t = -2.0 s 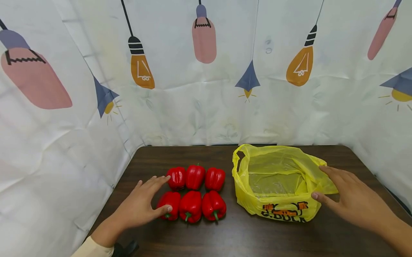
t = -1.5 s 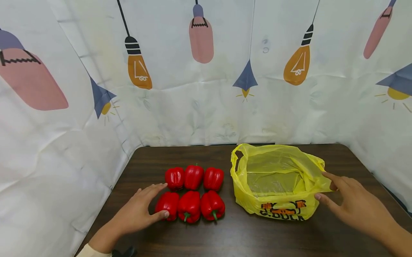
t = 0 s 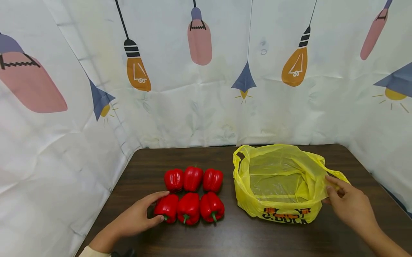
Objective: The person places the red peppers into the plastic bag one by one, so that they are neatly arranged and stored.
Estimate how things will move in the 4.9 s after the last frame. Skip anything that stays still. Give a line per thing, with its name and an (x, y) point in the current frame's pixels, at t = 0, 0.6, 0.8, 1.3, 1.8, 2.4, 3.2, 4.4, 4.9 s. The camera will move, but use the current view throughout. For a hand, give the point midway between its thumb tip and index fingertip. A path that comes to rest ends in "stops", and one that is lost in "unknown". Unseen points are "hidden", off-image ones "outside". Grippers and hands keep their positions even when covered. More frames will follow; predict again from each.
red bell pepper: (167, 208) (167, 207) (167, 206) (166, 196) (176, 187) (193, 183) (211, 181) (230, 181) (241, 182)
left hand: (160, 207) (158, 208) (156, 207) (155, 196) (166, 187) (183, 182) (200, 182) (222, 180) (233, 182)

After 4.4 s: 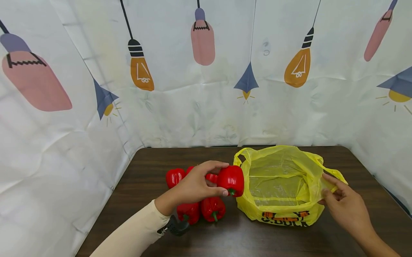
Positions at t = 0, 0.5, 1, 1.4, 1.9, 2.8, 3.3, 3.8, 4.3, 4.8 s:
red bell pepper: (230, 181) (241, 182) (252, 184) (260, 183) (269, 182) (282, 185) (285, 186) (286, 188) (296, 192) (296, 192)
left hand: (222, 181) (233, 182) (245, 184) (253, 183) (263, 183) (277, 186) (282, 186) (283, 188) (288, 190) (283, 185)

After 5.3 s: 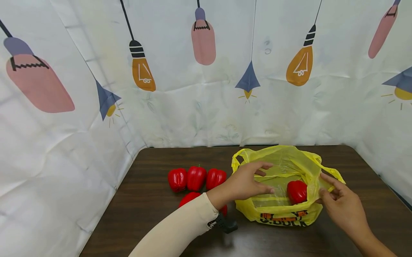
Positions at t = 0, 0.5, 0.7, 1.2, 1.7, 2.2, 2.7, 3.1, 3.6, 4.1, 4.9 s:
left hand: (271, 180) (257, 176) (251, 174) (232, 172) (212, 168) (198, 168) (183, 169) (172, 171) (166, 173) (165, 178) (168, 181)

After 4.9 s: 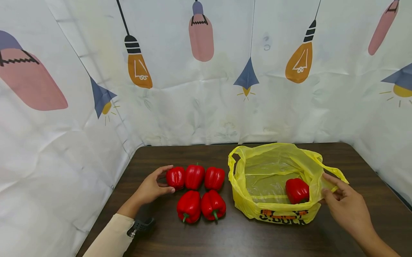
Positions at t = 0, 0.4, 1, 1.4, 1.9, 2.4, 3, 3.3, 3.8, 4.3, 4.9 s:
red bell pepper: (176, 178) (177, 177) (175, 172) (178, 167) (188, 165) (199, 163) (214, 163) (223, 163) (237, 164) (249, 169) (262, 171)
left hand: (166, 180) (167, 180) (165, 174) (168, 169) (178, 168) (189, 165) (204, 165) (214, 165) (228, 166) (241, 171) (255, 173)

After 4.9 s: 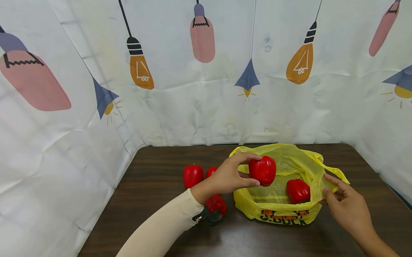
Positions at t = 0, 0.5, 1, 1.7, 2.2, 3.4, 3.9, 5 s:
red bell pepper: (263, 171) (272, 173) (274, 172) (279, 168) (279, 169) (286, 171) stops
left hand: (255, 173) (266, 174) (270, 174) (277, 170) (277, 170) (282, 168) (268, 168) (228, 175)

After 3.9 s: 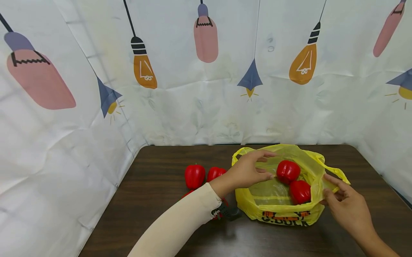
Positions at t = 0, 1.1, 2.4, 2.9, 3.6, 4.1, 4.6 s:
red bell pepper: (194, 199) (194, 199) (194, 199) (194, 199) (195, 205) (195, 205) (196, 209)
left hand: (271, 168) (230, 175) (191, 191) (185, 200) (182, 207) (180, 208) (183, 210)

